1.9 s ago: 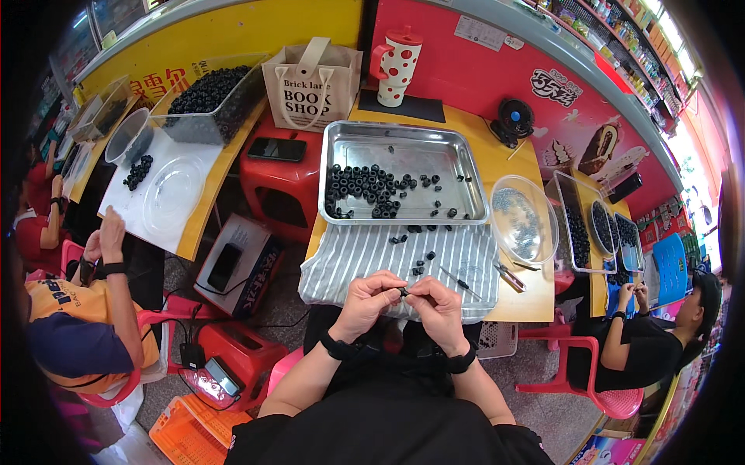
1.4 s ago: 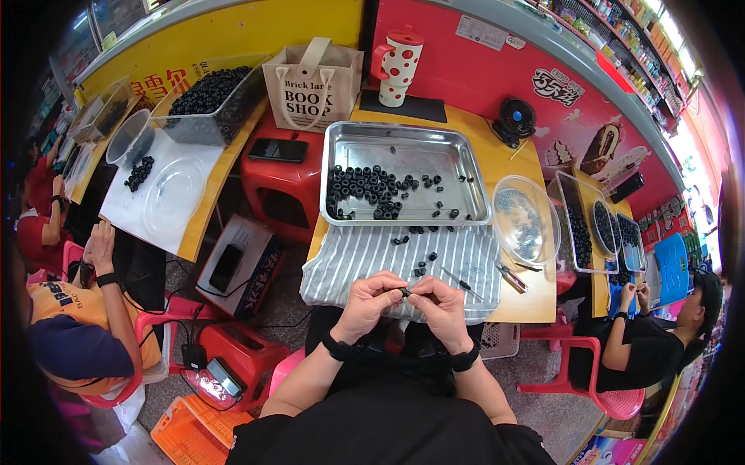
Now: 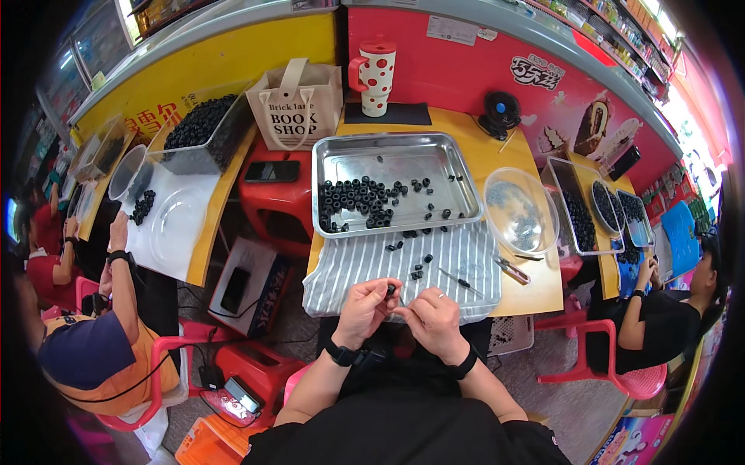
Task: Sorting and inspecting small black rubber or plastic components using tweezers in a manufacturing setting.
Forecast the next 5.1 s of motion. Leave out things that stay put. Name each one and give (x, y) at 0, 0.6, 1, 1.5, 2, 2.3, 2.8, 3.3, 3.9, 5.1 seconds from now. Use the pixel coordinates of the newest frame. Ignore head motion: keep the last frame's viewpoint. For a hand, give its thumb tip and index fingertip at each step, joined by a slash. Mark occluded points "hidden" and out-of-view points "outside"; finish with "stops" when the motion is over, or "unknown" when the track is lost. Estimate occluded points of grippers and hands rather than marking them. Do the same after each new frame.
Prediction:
small black ring component: (391, 288) (404, 290) (407, 291) (409, 288) (409, 290) (411, 290) (414, 290) (418, 289) hidden hidden
left hand: (383, 283)/(400, 284) (394, 284)/(411, 284) (400, 285)/(415, 284) (402, 284)/(415, 282) (408, 290)/(413, 282) (414, 292)/(415, 282) (411, 287)/(416, 283) (409, 282)/(420, 272) (384, 275)/(397, 266) (399, 293)/(407, 284)
right hand: (400, 310)/(414, 313) (458, 287)/(463, 281) (459, 287)/(461, 282) (431, 309)/(422, 299) (422, 320)/(422, 302) (422, 318)/(423, 302) (431, 316)/(428, 305) (440, 296)/(440, 287) (591, 231)/(597, 223) (408, 294)/(408, 289)

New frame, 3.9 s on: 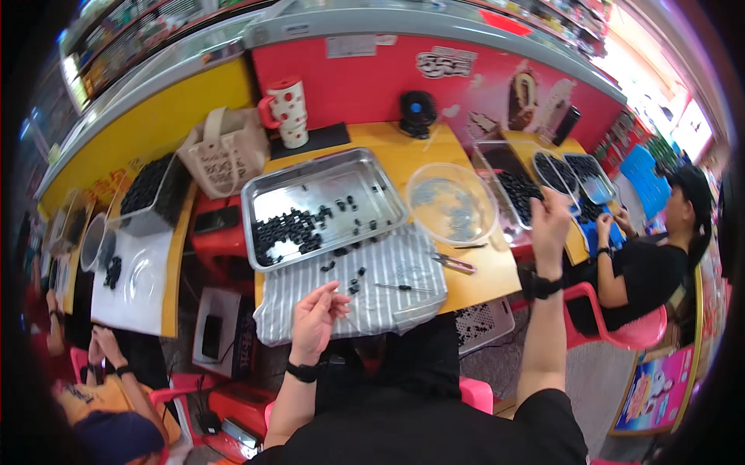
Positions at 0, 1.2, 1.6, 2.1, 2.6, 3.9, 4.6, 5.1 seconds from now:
left hand: (325, 295)/(336, 285) (342, 310)/(348, 300) (332, 309)/(338, 305) (335, 309)/(338, 302) (334, 309)/(338, 301) (329, 304)/(335, 295) (337, 302)/(344, 293) (374, 296)/(380, 284)
right hand: (526, 204)/(531, 194) (347, 309)/(347, 304) (352, 311)/(351, 311) (418, 273)/(423, 270) (420, 273)/(424, 273) (419, 267)/(420, 268) (421, 268)/(418, 266) (385, 292)/(383, 288)

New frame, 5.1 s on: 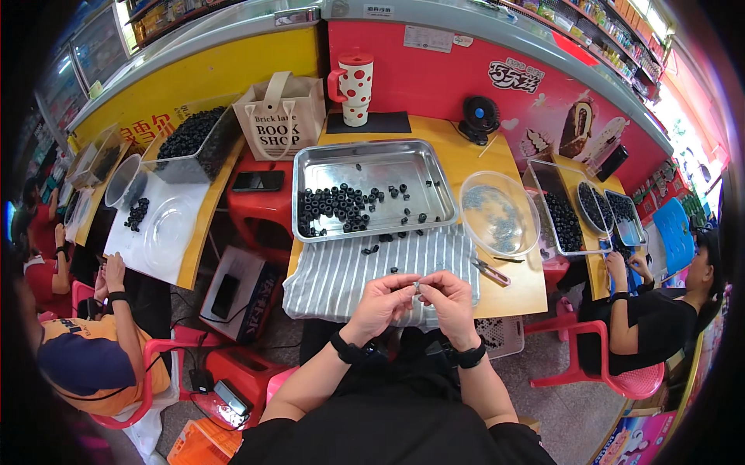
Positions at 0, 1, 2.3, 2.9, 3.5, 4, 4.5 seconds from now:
small black ring component: hidden hidden (394, 303) (384, 299) (377, 295) (376, 293) (384, 300)
small black plastic insert: (391, 278) (391, 278) (391, 278) (391, 278) (394, 279) (391, 287) (388, 301)
left hand: (410, 288)/(418, 278) (406, 288)/(408, 291) (390, 307)/(399, 288) (390, 316)/(402, 287) (369, 297)/(379, 282) (369, 297)/(378, 287) (377, 302)/(386, 292)
right hand: (422, 286)/(421, 282) (430, 284)/(430, 282) (404, 306)/(405, 301) (393, 323)/(390, 313) (404, 284)/(399, 273) (397, 291)/(400, 284) (392, 306)/(395, 302)

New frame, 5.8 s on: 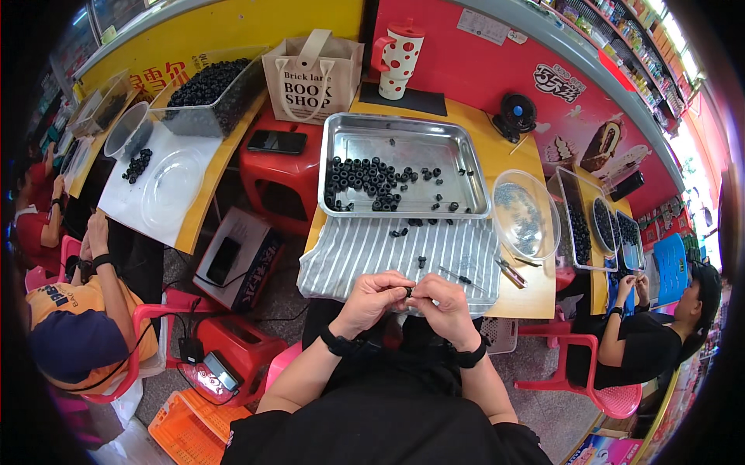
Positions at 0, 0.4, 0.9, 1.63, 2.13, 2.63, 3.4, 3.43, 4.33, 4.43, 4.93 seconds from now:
small black ring component: (407, 292) (409, 290) (408, 289) (396, 279) (410, 293) hidden hidden hidden hidden hidden hidden
left hand: (403, 290)/(413, 284) (403, 290)/(412, 285) (403, 293)/(415, 282) (388, 272)/(406, 276) (411, 298)/(419, 278) (420, 306)/(439, 280) (406, 286)/(421, 269) (409, 286)/(421, 268) (453, 310)/(457, 303) (451, 311)/(456, 302) (441, 319)/(448, 309)
right hand: (410, 301)/(418, 297) (410, 298)/(418, 294) (408, 297)/(418, 291) (406, 295)/(414, 296) (421, 289)/(422, 288) (424, 294)/(425, 286) (416, 291)/(416, 287) (415, 293)/(415, 287) (401, 303)/(397, 292) stops

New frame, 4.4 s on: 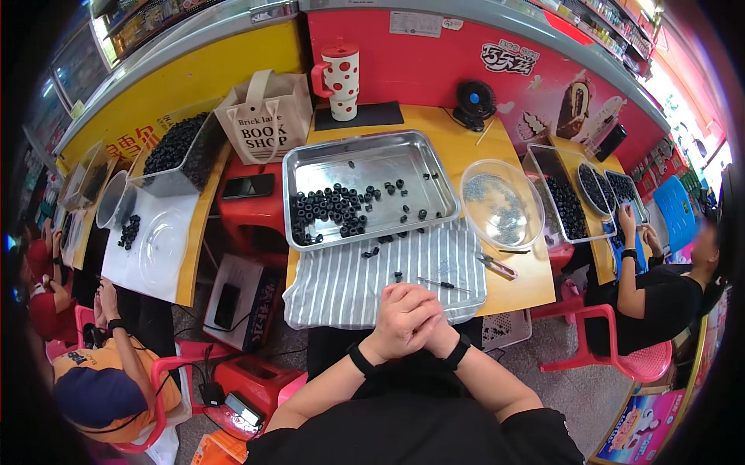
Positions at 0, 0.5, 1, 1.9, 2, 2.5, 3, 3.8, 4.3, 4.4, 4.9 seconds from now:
small black ring component: hidden hidden hidden (413, 294) (419, 294) (421, 317) hidden hidden hidden hidden hidden
left hand: (435, 319)/(438, 310) (428, 328)/(432, 318) (432, 314)/(438, 303) (414, 308)/(406, 279) (410, 309)/(402, 281) (421, 324)/(420, 302) (375, 284)/(378, 281) (380, 290)/(382, 286) stops
right hand: (393, 319)/(386, 309) (394, 319)/(388, 308) (392, 309)/(378, 301) (413, 292)/(413, 292) (421, 288)/(419, 291) (425, 312)/(424, 318) (567, 225)/(568, 219) (386, 267)/(393, 237) (395, 262)/(399, 253) (395, 260)/(393, 249) (381, 268)/(373, 246)

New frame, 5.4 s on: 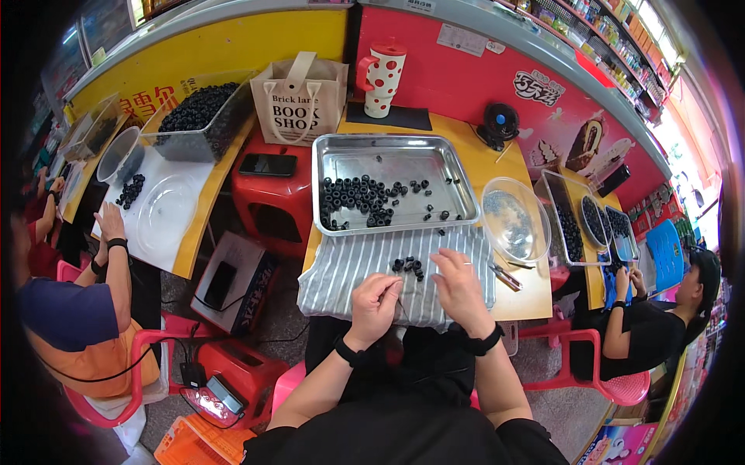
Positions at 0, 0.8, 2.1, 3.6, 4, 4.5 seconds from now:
small black ring component: hidden (419, 273) (399, 291) stops
right hand: (436, 278)/(432, 260) (418, 282)/(423, 271) (435, 293)/(440, 289) (432, 276)/(434, 273) (417, 278)/(424, 275) (443, 292)/(445, 291)

